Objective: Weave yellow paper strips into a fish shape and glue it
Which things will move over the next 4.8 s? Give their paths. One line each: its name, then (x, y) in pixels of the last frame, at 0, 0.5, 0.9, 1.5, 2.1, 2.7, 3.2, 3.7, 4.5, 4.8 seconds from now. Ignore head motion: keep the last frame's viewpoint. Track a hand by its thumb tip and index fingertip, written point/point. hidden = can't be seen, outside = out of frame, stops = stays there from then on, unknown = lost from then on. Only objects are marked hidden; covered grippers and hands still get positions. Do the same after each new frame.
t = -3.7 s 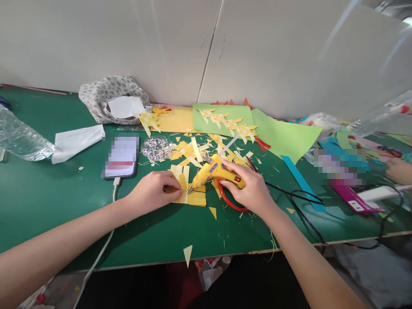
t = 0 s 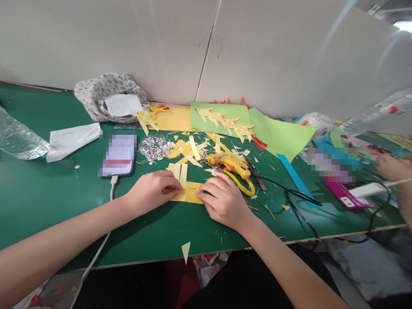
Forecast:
left hand: (177, 189)/(180, 192) (175, 193)/(184, 195) (175, 195)/(184, 196) (174, 196)/(184, 196) (173, 194)/(182, 194) (174, 194)/(175, 198) (175, 196)/(179, 199) (177, 197)/(184, 196) (180, 200)/(185, 197) (175, 197)/(181, 197)
right hand: (207, 195)/(197, 196) (211, 194)/(203, 195) (202, 182)/(188, 176) (205, 182)/(203, 185) (228, 171)/(217, 162) (226, 168)/(236, 193) (199, 190)/(197, 185) (198, 201)/(193, 195) (199, 205)/(196, 201) (195, 194)/(191, 194)

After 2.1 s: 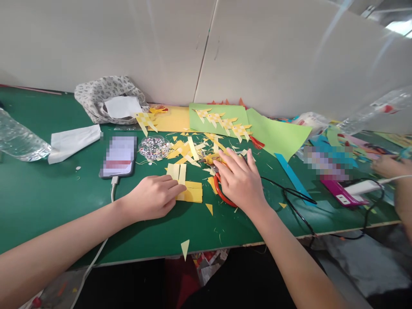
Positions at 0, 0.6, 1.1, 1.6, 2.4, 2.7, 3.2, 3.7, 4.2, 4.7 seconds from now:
woven yellow paper strips: (183, 187) (184, 186) (184, 188) (183, 187) (184, 187) (181, 184) (179, 179) (178, 180) (182, 185) (184, 187)
left hand: (172, 194)/(181, 194) (173, 193)/(174, 198) (174, 195)/(178, 198) (176, 196)/(183, 195) (179, 199)/(184, 196) (174, 196)/(180, 196) (175, 194)/(179, 195) (172, 191)/(176, 191) (173, 192)/(176, 190) (173, 192)/(184, 176)
right hand: (226, 170)/(214, 162) (223, 168)/(233, 191) (197, 189)/(196, 184) (197, 200)/(191, 194) (197, 203)/(194, 200) (193, 193)/(190, 193) (188, 189)/(179, 179) (190, 189)/(178, 180) (201, 187)/(191, 174) (226, 165)/(234, 152)

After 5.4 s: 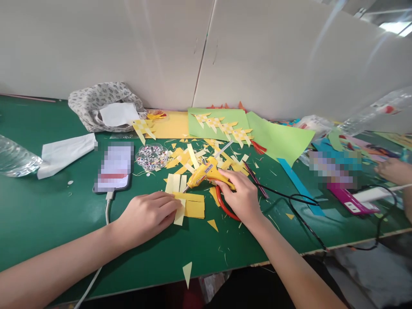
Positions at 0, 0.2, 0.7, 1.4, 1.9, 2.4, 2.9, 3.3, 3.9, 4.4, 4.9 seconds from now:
yellow hot glue gun: (210, 173) (210, 172) (209, 172) (207, 174) (219, 169) (227, 168) stops
woven yellow paper strips: (183, 201) (183, 201) (183, 202) (183, 201) (183, 201) (183, 200) (181, 199) (183, 201) (182, 201) (178, 197) (170, 198)
left hand: (174, 210)/(180, 207) (174, 209)/(180, 208) (174, 209)/(180, 207) (173, 209)/(180, 207) (171, 207)/(172, 203) (175, 211)/(181, 207) (174, 210)/(180, 206) (176, 210)/(180, 206) (175, 211)/(179, 205) (174, 211)/(174, 212) unknown
right hand: (220, 180)/(217, 172) (220, 180)/(218, 172) (219, 181)/(218, 172) (216, 184)/(216, 172) (219, 179)/(226, 167) (209, 196)/(198, 189) (195, 207)/(183, 202) (201, 190)/(195, 192) (201, 198)/(200, 197) (187, 193)/(179, 190) (171, 192)/(167, 175)

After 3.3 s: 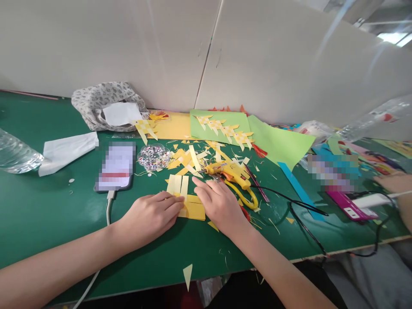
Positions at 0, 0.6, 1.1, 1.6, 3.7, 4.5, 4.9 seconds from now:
yellow hot glue gun: (230, 170) (230, 170) (230, 170) (230, 170) (194, 166) stops
woven yellow paper strips: (185, 202) (184, 202) (180, 197) (171, 198) (180, 201) stops
right hand: (203, 192)/(196, 194) (203, 200)/(203, 199) (189, 194)/(181, 191) (173, 193)/(169, 175) (206, 174)/(204, 164) (207, 174)/(203, 167) (206, 175)/(201, 167)

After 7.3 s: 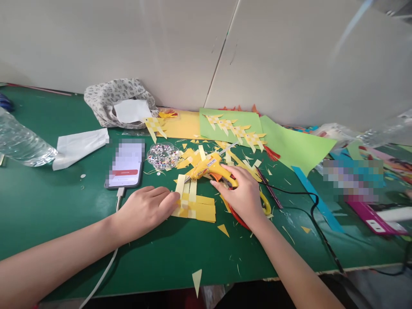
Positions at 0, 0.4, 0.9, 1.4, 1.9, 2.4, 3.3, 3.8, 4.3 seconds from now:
yellow hot glue gun: (210, 167) (227, 165) (236, 169) stops
woven yellow paper strips: (192, 203) (192, 202) (187, 201) (185, 189) (183, 177) (189, 210) (183, 205) (187, 202) (187, 205)
left hand: (173, 202)/(178, 196) (173, 202)/(179, 198) (176, 202)/(178, 198) (176, 194)/(169, 206) (175, 194)/(181, 187) (169, 207)/(185, 204) (175, 204)/(178, 199) (174, 204)/(185, 205) (175, 205)/(188, 195)
right hand: (215, 180)/(221, 166) (227, 176)/(236, 165) (187, 219)/(187, 202) (198, 214)/(190, 204) (208, 208)/(204, 203) (215, 199)/(213, 208) (193, 211)/(188, 201) (204, 198)/(209, 199) (203, 205)/(198, 192)

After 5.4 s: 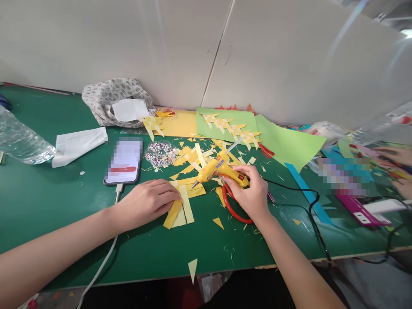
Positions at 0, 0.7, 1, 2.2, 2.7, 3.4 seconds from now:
yellow hot glue gun: (220, 170) (214, 174) (214, 175) (227, 165) (217, 190) (220, 189)
left hand: (173, 201)/(181, 200) (173, 203)/(180, 201) (173, 203)/(181, 201) (176, 186)/(178, 178) (321, 277)/(297, 273) outside/(302, 275)
right hand: (225, 178)/(234, 170) (227, 181)/(232, 188) (231, 184)/(233, 195) (223, 177)/(239, 181) (219, 189)/(222, 185) (221, 191)/(220, 185)

